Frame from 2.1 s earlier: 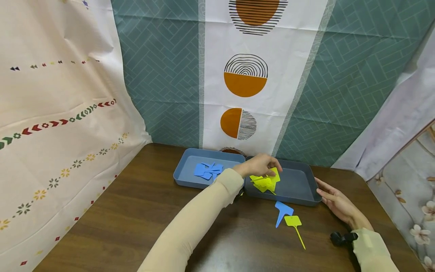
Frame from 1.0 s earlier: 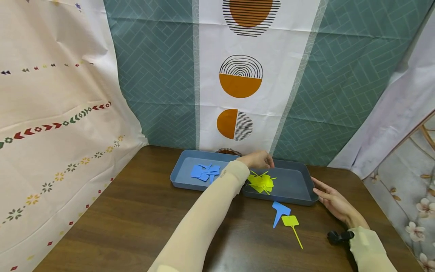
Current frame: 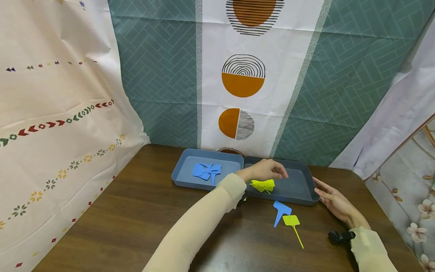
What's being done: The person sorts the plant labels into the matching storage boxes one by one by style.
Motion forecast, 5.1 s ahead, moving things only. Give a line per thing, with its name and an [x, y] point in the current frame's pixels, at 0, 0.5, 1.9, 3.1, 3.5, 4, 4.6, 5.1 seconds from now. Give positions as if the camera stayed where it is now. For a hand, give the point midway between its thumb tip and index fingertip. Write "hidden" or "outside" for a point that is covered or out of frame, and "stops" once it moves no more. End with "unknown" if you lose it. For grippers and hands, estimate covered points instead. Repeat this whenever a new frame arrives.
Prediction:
yellow plant label with thin stem: [292, 222] [292, 222] [292, 222] [289, 227] [290, 226] [290, 224] [287, 209] [280, 194]
left hand: [283, 179] [292, 192] [298, 224] [293, 231] [294, 229] [296, 224] [291, 207] [286, 191]

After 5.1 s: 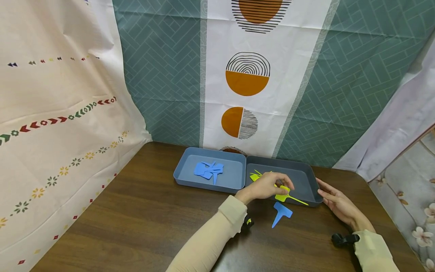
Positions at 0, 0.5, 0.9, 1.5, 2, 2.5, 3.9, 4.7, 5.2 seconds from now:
yellow plant label with thin stem: [284, 195] [281, 179] [276, 172] [267, 175] hidden hidden hidden hidden hidden
blue T-shaped plant label: [281, 212] [281, 212] [281, 212] [281, 212] [281, 212] [281, 212] [281, 212] [289, 217] [285, 223]
left hand: [289, 192] [287, 175] [282, 167] [273, 169] [269, 167] [279, 171] [290, 209] [287, 223] [287, 228]

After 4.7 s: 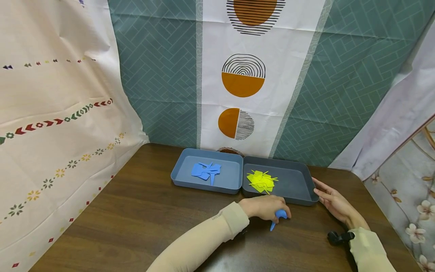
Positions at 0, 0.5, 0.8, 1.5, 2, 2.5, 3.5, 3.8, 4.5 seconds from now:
blue T-shaped plant label: [279, 215] [278, 222] [278, 227] [276, 223] [276, 212] [268, 194] [227, 168] [217, 165] [206, 164]
left hand: [283, 223] [283, 227] [283, 228] [280, 222] [277, 211] [268, 190] [227, 164] [217, 160] [208, 157]

